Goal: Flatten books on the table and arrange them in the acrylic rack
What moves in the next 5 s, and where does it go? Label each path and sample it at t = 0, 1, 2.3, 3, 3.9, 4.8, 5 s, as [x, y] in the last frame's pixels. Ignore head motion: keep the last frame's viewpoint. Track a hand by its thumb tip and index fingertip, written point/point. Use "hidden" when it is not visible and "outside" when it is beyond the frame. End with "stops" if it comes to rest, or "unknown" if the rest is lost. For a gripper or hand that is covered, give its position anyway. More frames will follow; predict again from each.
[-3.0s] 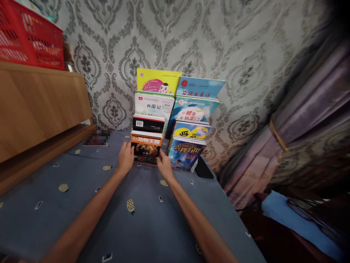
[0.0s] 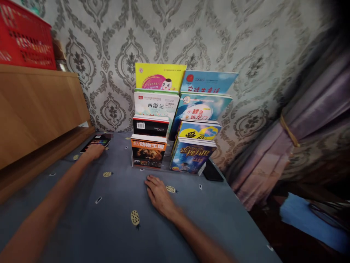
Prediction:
black paperback with red title band and landmark photos: [96, 145] [102, 192] [147, 227] [153, 230] [156, 233] [156, 213] [157, 213]
left hand: [102, 150]/[102, 153] [108, 177]/[109, 167] [137, 192]/[143, 182] [151, 194]/[160, 185] outside/[169, 241] [163, 233]/[166, 207] [158, 214]/[165, 200]
right hand: [148, 189]/[142, 182] [147, 189]/[141, 183] [158, 197]/[154, 187] [168, 184]/[162, 175] [167, 185]/[161, 178] stops

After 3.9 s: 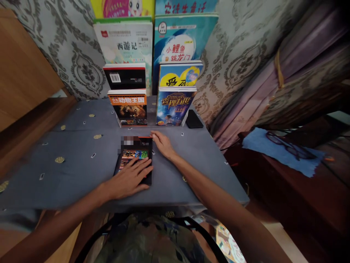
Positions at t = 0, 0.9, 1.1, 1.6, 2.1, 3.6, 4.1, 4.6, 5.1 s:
black paperback with red title band and landmark photos: [135, 159] [135, 148] stops
left hand: [149, 188]/[154, 169] [149, 166]/[152, 151] [145, 155]/[151, 146] [143, 172]/[154, 166] [134, 177]/[144, 169] [117, 166]/[125, 159] [122, 134]/[128, 132] [140, 134]/[146, 131] [146, 142]/[153, 140]
right hand: [152, 135]/[148, 131] [152, 133]/[147, 132] [152, 133]/[147, 132] [152, 133]/[147, 132] [149, 142]/[145, 135] [144, 189]/[138, 167] stops

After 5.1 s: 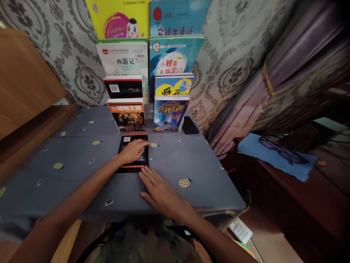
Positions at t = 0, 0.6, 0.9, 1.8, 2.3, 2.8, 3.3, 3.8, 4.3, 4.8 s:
black paperback with red title band and landmark photos: [132, 153] [133, 153] [132, 153] [134, 153] [133, 153] [128, 135] [131, 161] stops
left hand: [143, 148]/[151, 146] [135, 164]/[142, 156] [129, 158]/[130, 149] [121, 147]/[120, 142] [121, 148]/[122, 142] [111, 141]/[113, 136] [115, 164]/[123, 163] [118, 153]/[120, 144] [118, 153]/[119, 143] [120, 151]/[125, 145]
right hand: [141, 194]/[137, 174] [143, 190]/[137, 178] [136, 177]/[132, 165] [145, 155]/[143, 147] [144, 153]/[146, 141] [145, 142]/[141, 139] [149, 157]/[139, 157] [121, 159]/[119, 150] [135, 151]/[135, 143] [145, 147]/[141, 138]

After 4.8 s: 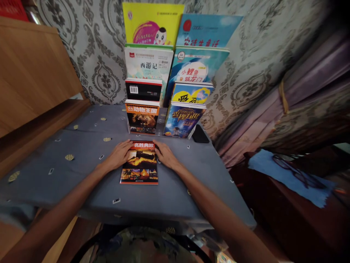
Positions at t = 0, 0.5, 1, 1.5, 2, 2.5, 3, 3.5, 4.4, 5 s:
black paperback with red title band and landmark photos: [141, 161] [140, 160] [140, 160] [140, 161] [141, 161] [140, 161] [140, 161] [140, 160] [121, 154] [122, 153]
left hand: [130, 150]/[135, 145] [147, 149]/[152, 145] [148, 165]/[157, 162] [145, 184]/[158, 184] [124, 188]/[137, 183] [124, 162]/[130, 156] [129, 149]/[133, 144] [129, 148]/[132, 144] [143, 162]/[142, 152] [141, 155]/[138, 157]

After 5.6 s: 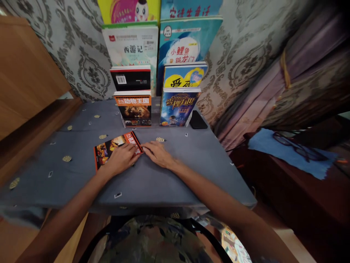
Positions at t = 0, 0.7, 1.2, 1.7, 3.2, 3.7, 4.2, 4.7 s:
black paperback with red title band and landmark photos: [118, 150] [135, 149] [134, 148] [134, 149] [136, 145] stops
left hand: [138, 153]/[137, 150] [128, 148]/[122, 149] [143, 169]/[145, 161] [142, 165]/[144, 160] [132, 146]/[133, 138] [132, 145]/[134, 138] [131, 141]/[132, 134] [129, 137]/[129, 131]
right hand: [142, 149]/[139, 148] [147, 138]/[144, 136] [147, 141]/[143, 138] [150, 152]/[145, 149] [140, 157]/[141, 143] [133, 142]/[133, 134] [143, 137]/[144, 130] [143, 138]/[143, 129]

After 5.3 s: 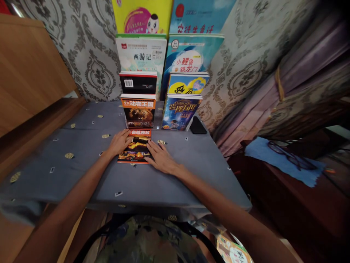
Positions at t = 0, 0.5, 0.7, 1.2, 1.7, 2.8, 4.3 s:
left hand: [131, 138]/[131, 132] [133, 143]/[133, 135] [143, 152]/[144, 143] [131, 169]/[135, 156] [125, 171]/[130, 160] [128, 133]/[130, 131] [129, 132]/[127, 128]
right hand: [144, 157]/[145, 144] [145, 162]/[145, 147] [144, 162]/[145, 147] [145, 162]/[145, 147] [139, 176]/[133, 163] [150, 142]/[148, 135] [151, 137]/[151, 132]

